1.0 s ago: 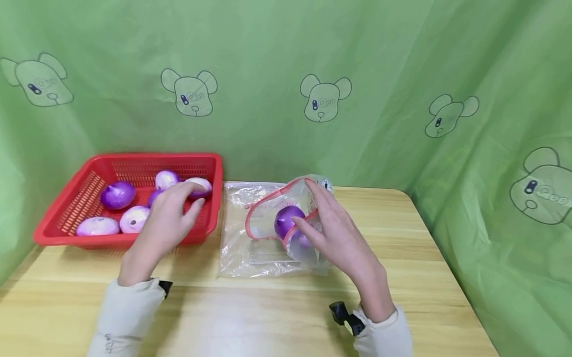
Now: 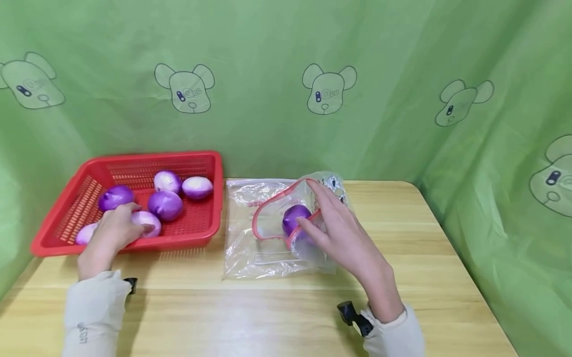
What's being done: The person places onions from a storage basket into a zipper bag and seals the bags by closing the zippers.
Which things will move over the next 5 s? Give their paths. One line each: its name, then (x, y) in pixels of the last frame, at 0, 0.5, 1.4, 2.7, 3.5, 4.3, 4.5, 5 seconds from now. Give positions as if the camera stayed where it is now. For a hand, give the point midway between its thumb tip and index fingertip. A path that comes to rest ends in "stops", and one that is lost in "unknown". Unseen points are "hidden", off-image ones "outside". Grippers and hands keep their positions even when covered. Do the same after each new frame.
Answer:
clear zipper bag with red seal: (301, 218) (301, 219) (301, 220) (303, 221) (301, 224) (296, 217) (294, 211) (297, 207)
pale purple onion: (143, 225) (145, 213) (184, 202) (230, 211) (266, 226) (294, 244) (298, 236) (309, 229)
left hand: (163, 215) (172, 198) (206, 194) (248, 206) (280, 222) (295, 229) (291, 225) (277, 225)

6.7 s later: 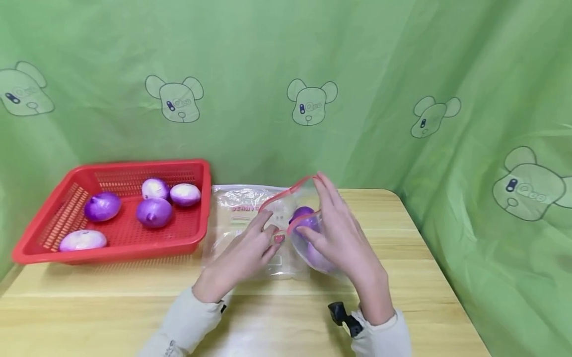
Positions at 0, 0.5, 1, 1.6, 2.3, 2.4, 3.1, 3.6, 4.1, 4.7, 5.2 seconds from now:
clear zipper bag with red seal: (304, 223) (302, 226) (298, 227) stops
pale purple oval onion: (83, 241) (83, 241) (83, 241) (83, 241) (83, 241) (87, 238) (98, 230) (106, 224) (131, 212) (171, 208) (211, 207)
left hand: (293, 236) (279, 222) (243, 215) (190, 214) (147, 217) (136, 220) unknown

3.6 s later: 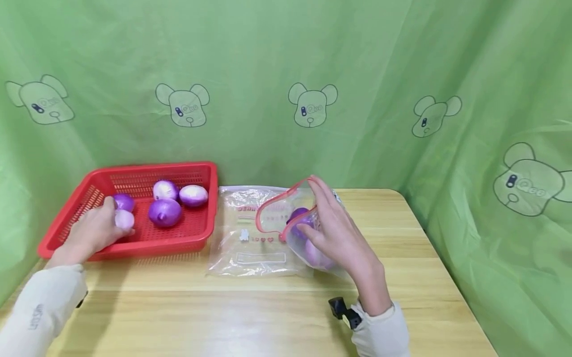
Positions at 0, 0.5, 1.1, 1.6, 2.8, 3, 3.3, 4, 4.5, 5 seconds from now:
pale purple oval onion: (121, 221) (143, 209) (180, 206) (216, 204) (262, 208) (267, 211) (274, 216) (277, 226) stops
left hand: (143, 219) (166, 210) (201, 208) (235, 203) (282, 212) (286, 214) (292, 217) (285, 216) (267, 211) (256, 209)

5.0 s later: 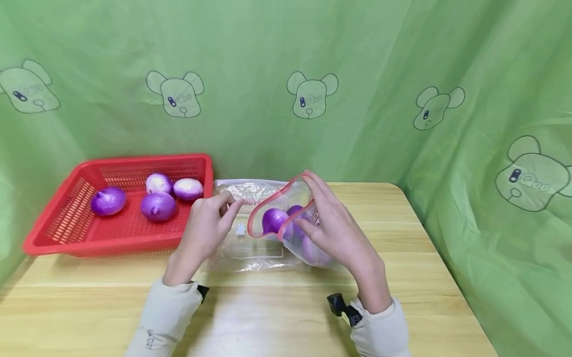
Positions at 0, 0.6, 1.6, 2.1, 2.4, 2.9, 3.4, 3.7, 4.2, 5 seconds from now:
dark purple onion: (158, 206) (158, 206) (158, 205) (162, 218) (164, 209) (170, 201) (170, 197) (174, 194) (180, 191) (235, 204)
left hand: (253, 205) (206, 193) (179, 198) (189, 212) (189, 201) (194, 194) (193, 189) (194, 187) (203, 184) (260, 203)

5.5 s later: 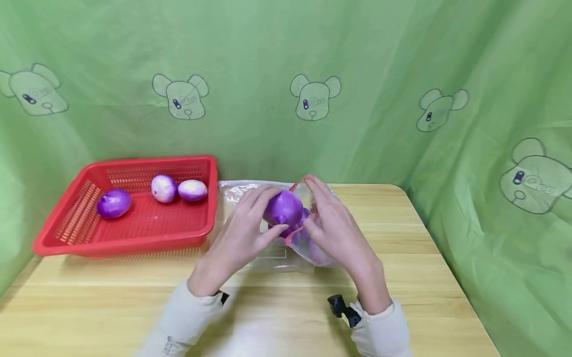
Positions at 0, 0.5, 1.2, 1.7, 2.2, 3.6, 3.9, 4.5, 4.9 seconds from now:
clear zipper bag with red seal: (302, 226) (304, 227) (299, 223) (292, 226) (286, 221) (300, 197) (300, 210) (300, 216) (298, 218)
dark purple onion: (283, 210) (291, 214) (294, 238) (289, 243) (290, 246) (291, 222) (295, 242) (292, 248) (287, 251)
left hand: (297, 209) (310, 211) (313, 221) (297, 214) (278, 199) (250, 184) (244, 186) (245, 186) (250, 188)
right hand: (321, 197) (321, 198) (321, 195) (320, 194) (307, 204) (376, 172) (382, 172) (383, 176) (325, 185)

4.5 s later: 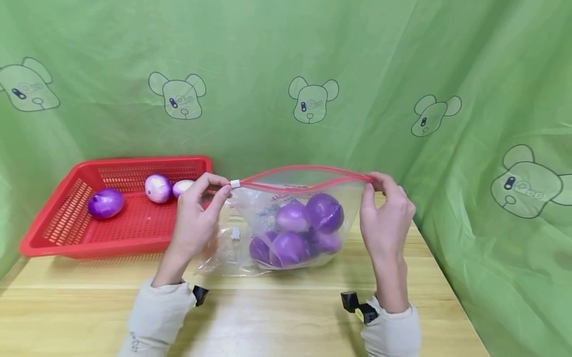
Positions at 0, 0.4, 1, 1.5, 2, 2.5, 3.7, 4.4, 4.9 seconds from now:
clear zipper bag with red seal: (298, 218) (296, 220) (307, 224) (308, 226) (306, 226) (304, 228) (300, 230) (294, 230) (293, 230)
dark purple onion: (290, 250) (285, 253) (276, 261) (278, 261) (280, 260) (281, 259) (281, 260) (278, 259) (276, 260)
left hand: (243, 187) (249, 189) (260, 196) (262, 199) (263, 199) (262, 198) (264, 197) (258, 196) (255, 195)
right hand: (380, 179) (324, 187) (265, 194) (265, 196) (270, 197) (279, 195) (276, 195) (281, 195) (286, 194)

